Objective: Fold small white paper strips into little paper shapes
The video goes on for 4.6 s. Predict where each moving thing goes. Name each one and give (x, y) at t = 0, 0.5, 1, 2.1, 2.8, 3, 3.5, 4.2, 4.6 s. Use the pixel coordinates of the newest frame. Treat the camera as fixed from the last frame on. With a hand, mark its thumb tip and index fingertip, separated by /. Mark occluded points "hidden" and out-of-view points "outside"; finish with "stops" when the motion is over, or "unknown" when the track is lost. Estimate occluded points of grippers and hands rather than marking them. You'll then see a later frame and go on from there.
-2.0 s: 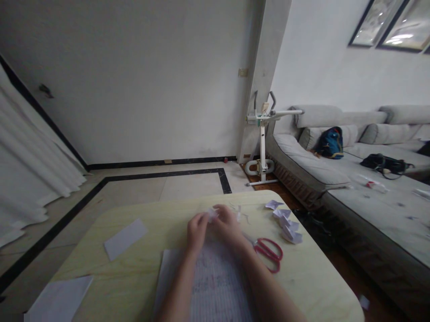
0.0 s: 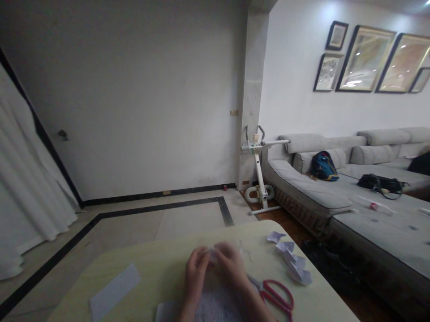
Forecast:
left hand: (210, 253)/(209, 250) (208, 252)/(208, 251) (208, 252)/(210, 255) (207, 251)/(207, 248) (208, 251)/(207, 248) (209, 252)/(211, 254) (205, 251)/(205, 248) (209, 253)/(211, 251) (216, 259)/(219, 259)

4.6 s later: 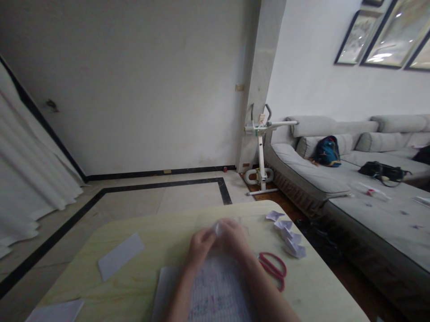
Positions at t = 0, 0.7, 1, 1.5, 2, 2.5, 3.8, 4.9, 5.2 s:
left hand: (216, 234)/(218, 233) (218, 237)/(220, 238) (218, 238)/(220, 241) (219, 235)/(219, 242) (219, 235)/(220, 238) (216, 232)/(217, 239) (214, 230)/(216, 236) (212, 229)/(213, 229) (207, 226)/(210, 232)

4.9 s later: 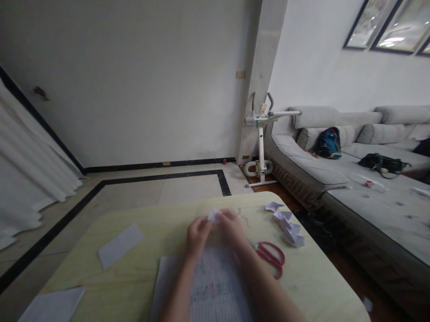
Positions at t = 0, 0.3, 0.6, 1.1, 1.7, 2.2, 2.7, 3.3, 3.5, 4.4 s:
small folded white paper: (213, 216) (211, 219) (211, 219) (212, 222) (213, 225) (213, 226) (213, 229) (210, 227) (210, 225) (203, 212)
left hand: (212, 220)/(213, 220) (206, 218)/(210, 223) (206, 218)/(209, 224) (210, 220)/(212, 224) (211, 220)/(213, 225) (211, 220)/(213, 225) (210, 223)/(211, 234) (206, 221)/(204, 235) (205, 221)/(203, 234) (202, 216)/(203, 223)
right hand: (218, 215)/(218, 217) (216, 216)/(216, 218) (218, 216)/(218, 222) (215, 218)/(214, 222) (215, 216)/(214, 223) (215, 218)/(217, 227) (216, 219)/(217, 228) (213, 219)/(213, 231) (214, 220)/(216, 231) (220, 217)/(218, 223)

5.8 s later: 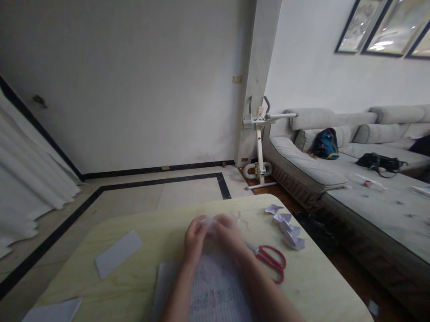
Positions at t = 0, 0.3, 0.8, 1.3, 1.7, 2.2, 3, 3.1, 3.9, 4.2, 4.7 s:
left hand: (209, 223)/(206, 216) (207, 223)/(209, 220) (207, 224)/(210, 223) (206, 224)/(210, 225) (206, 224)/(211, 225) (204, 225)/(209, 230) (204, 226)/(207, 234) (204, 226)/(207, 235) (202, 226)/(205, 235) (205, 223)/(207, 224) (209, 223)/(209, 223)

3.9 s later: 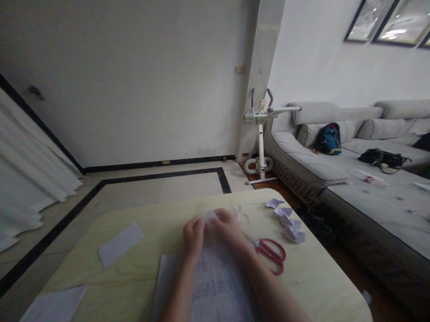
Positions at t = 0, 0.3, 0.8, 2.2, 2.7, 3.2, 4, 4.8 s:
left hand: (203, 219)/(206, 228) (206, 217)/(208, 218) (210, 217)/(210, 217) (212, 217)/(211, 216) (213, 220)/(214, 217) (210, 218)/(215, 218) unknown
right hand: (213, 219)/(210, 216) (214, 220)/(209, 216) (216, 216)/(213, 215) (218, 217)/(217, 217) (221, 218)/(219, 216) (219, 217)/(216, 216) (221, 216)/(218, 215) (217, 219)/(216, 217)

